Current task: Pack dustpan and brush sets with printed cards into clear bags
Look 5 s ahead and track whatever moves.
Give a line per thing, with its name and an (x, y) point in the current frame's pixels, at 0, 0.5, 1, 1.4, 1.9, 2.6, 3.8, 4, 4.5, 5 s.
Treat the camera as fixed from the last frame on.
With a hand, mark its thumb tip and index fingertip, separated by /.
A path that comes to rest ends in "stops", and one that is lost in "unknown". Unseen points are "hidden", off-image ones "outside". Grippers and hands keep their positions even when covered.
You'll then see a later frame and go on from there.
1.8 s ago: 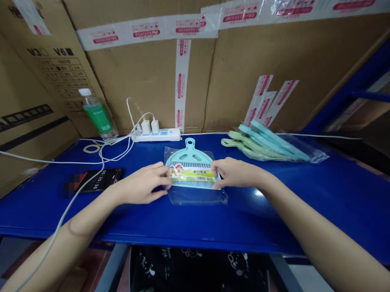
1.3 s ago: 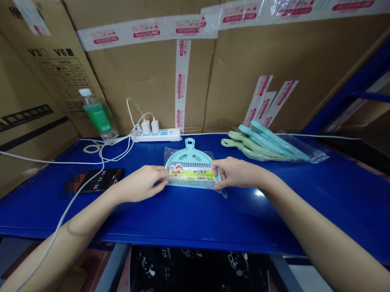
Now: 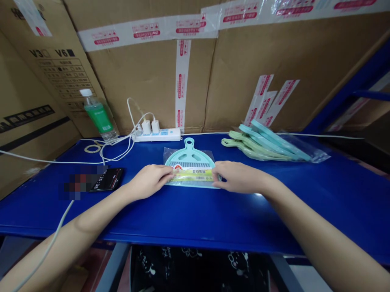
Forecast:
left hand: (174, 175)/(174, 180) (173, 180)/(169, 188) (172, 180)/(169, 186) (168, 181)/(167, 184) (167, 176)/(173, 178) (168, 179)/(187, 181) (167, 178)/(182, 180) (162, 176)/(177, 179) (152, 173)/(167, 179) (163, 174)/(163, 179)
right hand: (215, 184)/(219, 186) (216, 186)/(227, 189) (213, 182)/(223, 183) (218, 181)/(222, 182) (218, 181)/(223, 181) (219, 179)/(219, 180) (211, 180)/(197, 183) (215, 179)/(198, 183) (227, 177)/(211, 183) (225, 175)/(214, 184)

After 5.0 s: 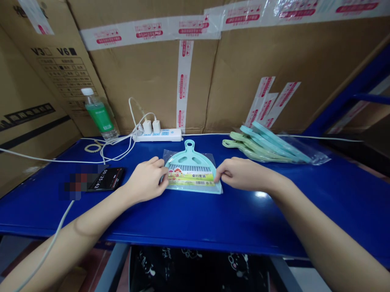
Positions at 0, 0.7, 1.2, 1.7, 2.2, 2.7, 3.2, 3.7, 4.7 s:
left hand: (164, 174)/(163, 179) (171, 177)/(186, 177) (173, 179)/(185, 179) (164, 177)/(177, 179) (150, 173)/(167, 179) (151, 172)/(163, 180) (166, 173)/(163, 179) (167, 174)/(164, 178) (173, 179)/(186, 179)
right hand: (226, 175)/(215, 185) (213, 178)/(204, 182) (207, 183)/(195, 186) (215, 179)/(200, 183) (225, 178)/(209, 182) (226, 174)/(216, 184) (221, 175)/(216, 184) (209, 175)/(216, 181) (204, 179)/(189, 182)

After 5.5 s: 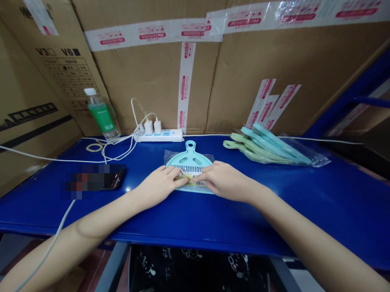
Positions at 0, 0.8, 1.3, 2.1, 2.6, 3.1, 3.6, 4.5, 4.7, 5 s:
left hand: (176, 180)/(186, 180) (171, 178)/(178, 179) (163, 176)/(170, 179) (156, 173)/(162, 181) (155, 173)/(162, 179) (156, 173)/(163, 178) (163, 174)/(162, 177) (167, 173)/(162, 177) (168, 171)/(163, 176) (165, 169)/(161, 172)
right hand: (207, 180)/(190, 183) (210, 178)/(196, 184) (220, 178)/(203, 184) (227, 175)/(215, 185) (226, 174)/(216, 184) (214, 174)/(220, 184) (214, 176)/(221, 182) (213, 176)/(223, 179) (210, 171)/(222, 176) (215, 164)/(224, 172)

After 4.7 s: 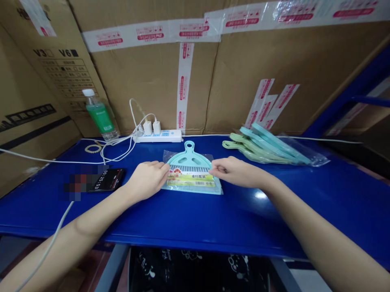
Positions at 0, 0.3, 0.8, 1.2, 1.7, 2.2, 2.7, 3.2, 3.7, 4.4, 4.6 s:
bagged light blue dustpan and brush set: (191, 171) (190, 171) (190, 171) (190, 171) (190, 171) (190, 171) (191, 170) (189, 165) (179, 160) (174, 158) (173, 158)
left hand: (167, 171)/(162, 177) (164, 169)/(160, 173) (153, 171)/(153, 173) (155, 169)/(153, 171) (157, 167)/(154, 172) (157, 167)/(155, 171) (163, 172)/(172, 174) (175, 183)/(179, 178) (169, 178)/(169, 173) (167, 175)/(166, 172) (167, 175)/(165, 172)
right hand: (209, 172)/(221, 176) (215, 165)/(223, 173) (217, 167)/(223, 176) (218, 165)/(226, 168) (218, 154)/(222, 162) (214, 155)/(214, 157) (243, 135)/(246, 130) (239, 153)/(250, 127) (239, 151)/(249, 133) (239, 146)/(247, 136) (239, 145)/(245, 136)

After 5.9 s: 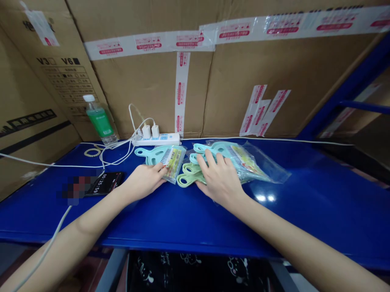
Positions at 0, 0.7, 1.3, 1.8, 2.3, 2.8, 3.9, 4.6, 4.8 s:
left hand: (163, 178)/(163, 173) (157, 175)/(163, 173) (157, 175)/(161, 173) (155, 176)/(161, 174) (168, 181)/(168, 180) (173, 191)/(166, 197) stops
right hand: (198, 178)/(197, 157) (201, 177)/(197, 159) (197, 184)/(194, 163) (191, 172)/(202, 158) (194, 176)/(198, 180) (178, 213)/(192, 213) (178, 215)/(186, 212) stops

